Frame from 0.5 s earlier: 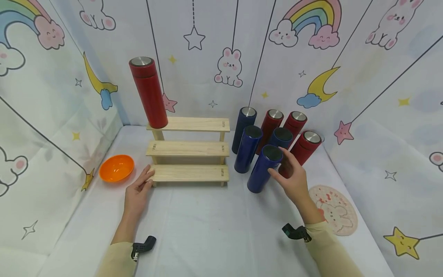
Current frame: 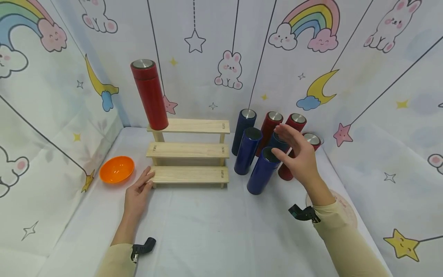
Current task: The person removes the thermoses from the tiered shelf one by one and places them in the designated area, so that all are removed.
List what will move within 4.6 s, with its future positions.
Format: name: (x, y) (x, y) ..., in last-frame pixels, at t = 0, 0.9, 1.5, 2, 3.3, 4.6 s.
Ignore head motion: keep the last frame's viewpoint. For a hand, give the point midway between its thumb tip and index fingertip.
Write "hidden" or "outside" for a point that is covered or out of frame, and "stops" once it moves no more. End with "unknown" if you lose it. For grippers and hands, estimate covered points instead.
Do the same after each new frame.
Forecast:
right hand: (278, 138) (243, 103) (215, 90) (199, 89) (156, 93) (155, 102)

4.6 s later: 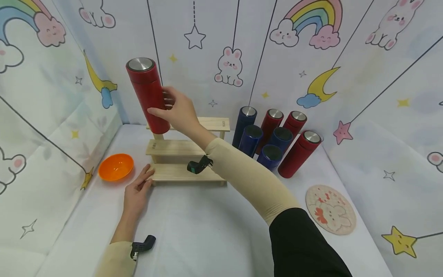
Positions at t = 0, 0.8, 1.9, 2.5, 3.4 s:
red thermos: (150, 95) (186, 137) (250, 183) (288, 182) (291, 174)
right hand: (154, 99) (189, 138) (253, 187) (291, 184) (294, 176)

